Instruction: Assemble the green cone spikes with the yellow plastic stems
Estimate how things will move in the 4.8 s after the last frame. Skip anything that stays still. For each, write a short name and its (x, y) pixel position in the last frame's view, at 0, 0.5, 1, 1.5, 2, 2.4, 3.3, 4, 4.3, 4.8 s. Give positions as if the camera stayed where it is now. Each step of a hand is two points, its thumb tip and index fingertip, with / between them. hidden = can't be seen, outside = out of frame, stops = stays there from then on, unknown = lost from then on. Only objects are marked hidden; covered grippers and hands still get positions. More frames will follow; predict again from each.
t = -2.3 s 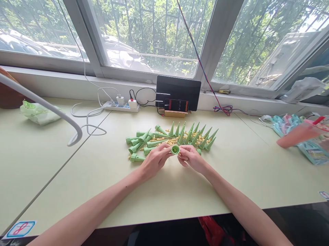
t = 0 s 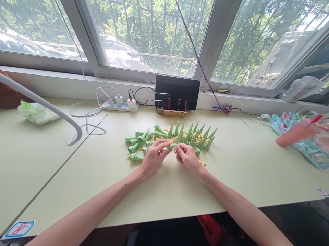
green cone spike: (173, 146) (170, 151) (169, 153) (170, 154) (170, 153) (173, 147) (171, 146) (171, 145) (173, 146) (173, 146)
left hand: (171, 149)/(174, 143) (169, 144)/(165, 155) (171, 146)/(166, 156) (171, 147)/(168, 154) (171, 149)/(169, 150) (169, 150)/(173, 146) (165, 145)/(164, 156) (172, 152)/(171, 153) (171, 153)/(174, 149) (169, 148)/(171, 142)

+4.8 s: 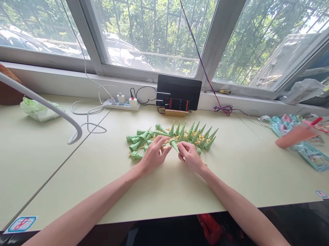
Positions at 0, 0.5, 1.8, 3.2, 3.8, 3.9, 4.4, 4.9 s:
green cone spike: (174, 146) (172, 152) (171, 152) (170, 153) (171, 154) (171, 154) (171, 154) (174, 147)
left hand: (170, 147)/(172, 141) (174, 148)/(172, 148) (174, 149)/(170, 148) (175, 149)/(171, 149) (175, 149)/(175, 146) (175, 149)/(176, 148) (174, 149)/(176, 146) (173, 149)/(174, 142)
right hand: (178, 144)/(180, 152) (177, 147)/(179, 154) (175, 148)/(176, 156) (175, 148)/(175, 157) (177, 146)/(176, 157) (177, 147)/(177, 157) (175, 148)/(178, 157) (178, 143)/(179, 153)

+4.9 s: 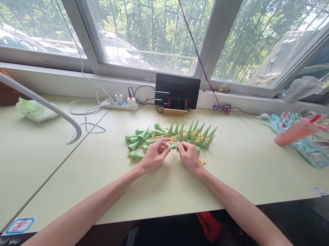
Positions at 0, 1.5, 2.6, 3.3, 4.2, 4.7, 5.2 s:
green cone spike: (173, 146) (167, 145) (170, 147) (169, 145) (164, 144) stops
left hand: (172, 148)/(172, 141) (169, 149)/(168, 149) (167, 145)/(167, 143) (169, 149)/(171, 145) (166, 147)/(166, 145) (168, 148)/(166, 141) (169, 147)/(163, 139)
right hand: (177, 143)/(178, 153) (177, 142)/(177, 153) (181, 141)/(184, 152) (176, 145)/(175, 150) (174, 148)/(167, 143) (177, 149)/(167, 145) (177, 149)/(169, 148)

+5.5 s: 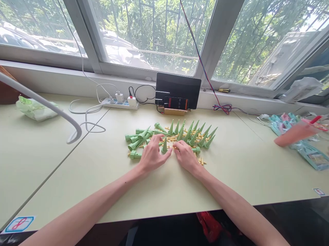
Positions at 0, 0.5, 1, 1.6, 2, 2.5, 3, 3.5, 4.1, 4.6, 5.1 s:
left hand: (170, 148)/(165, 138) (169, 150)/(166, 139) (168, 150)/(166, 139) (168, 150)/(166, 139) (167, 150)/(166, 140) (167, 150)/(167, 141) (168, 149)/(169, 142) stops
right hand: (176, 149)/(172, 148) (178, 145)/(174, 144) (177, 145)/(175, 142) (177, 144)/(174, 144) (177, 145)/(174, 145) (176, 146)/(173, 147) (173, 148)/(172, 148) (171, 150)/(171, 149) stops

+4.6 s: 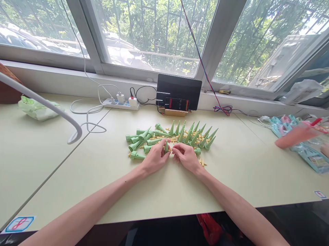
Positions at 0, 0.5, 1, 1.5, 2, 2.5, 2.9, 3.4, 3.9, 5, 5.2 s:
right hand: (172, 148)/(172, 151) (172, 150)/(171, 152) (172, 148)/(172, 155) (173, 147)/(176, 158) (172, 149)/(173, 153) (170, 152)/(173, 156) (170, 153)/(176, 160) (171, 150)/(172, 151) (172, 148)/(175, 157) (172, 151)/(173, 152) (172, 151)/(173, 154)

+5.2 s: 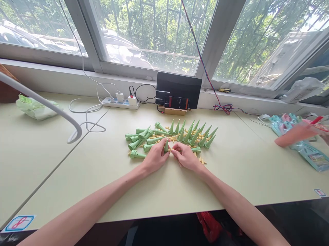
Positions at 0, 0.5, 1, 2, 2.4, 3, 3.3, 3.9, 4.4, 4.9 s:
left hand: (168, 152)/(172, 143) (168, 152)/(172, 143) (169, 152)/(169, 152) stops

